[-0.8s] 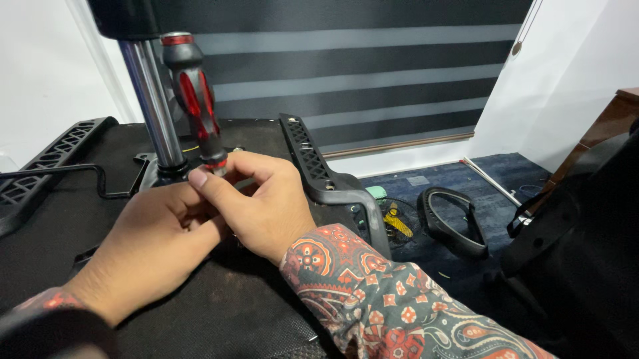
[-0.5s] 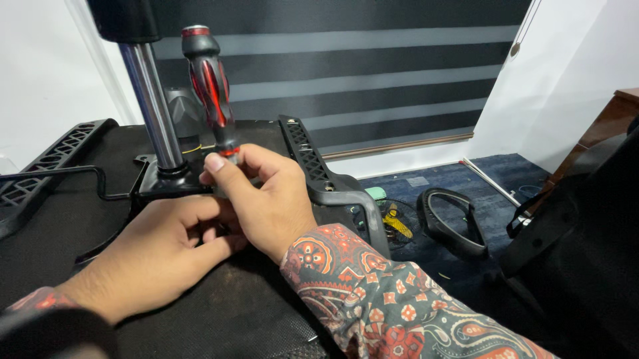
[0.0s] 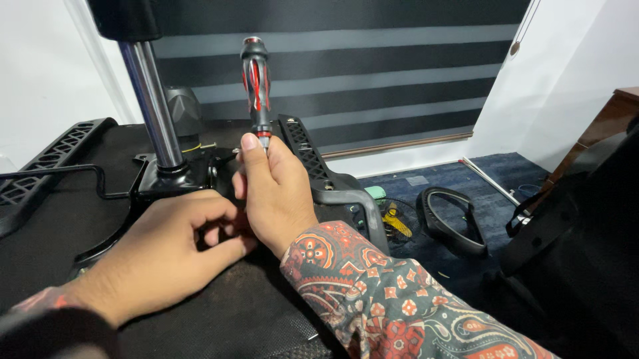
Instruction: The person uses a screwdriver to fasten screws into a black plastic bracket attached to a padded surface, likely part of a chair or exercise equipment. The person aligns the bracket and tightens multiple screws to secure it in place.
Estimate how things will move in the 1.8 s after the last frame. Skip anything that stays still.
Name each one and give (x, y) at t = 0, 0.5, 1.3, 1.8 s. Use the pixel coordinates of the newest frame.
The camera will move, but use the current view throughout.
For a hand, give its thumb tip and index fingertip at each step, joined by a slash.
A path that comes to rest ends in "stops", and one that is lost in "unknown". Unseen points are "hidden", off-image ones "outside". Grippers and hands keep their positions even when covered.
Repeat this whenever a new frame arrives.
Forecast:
red and black screwdriver: (260, 110) (230, 125) (228, 130) (235, 128)
right hand: (247, 140)/(239, 166) (230, 154)/(235, 187) (228, 159)/(232, 188) (233, 155)/(243, 184)

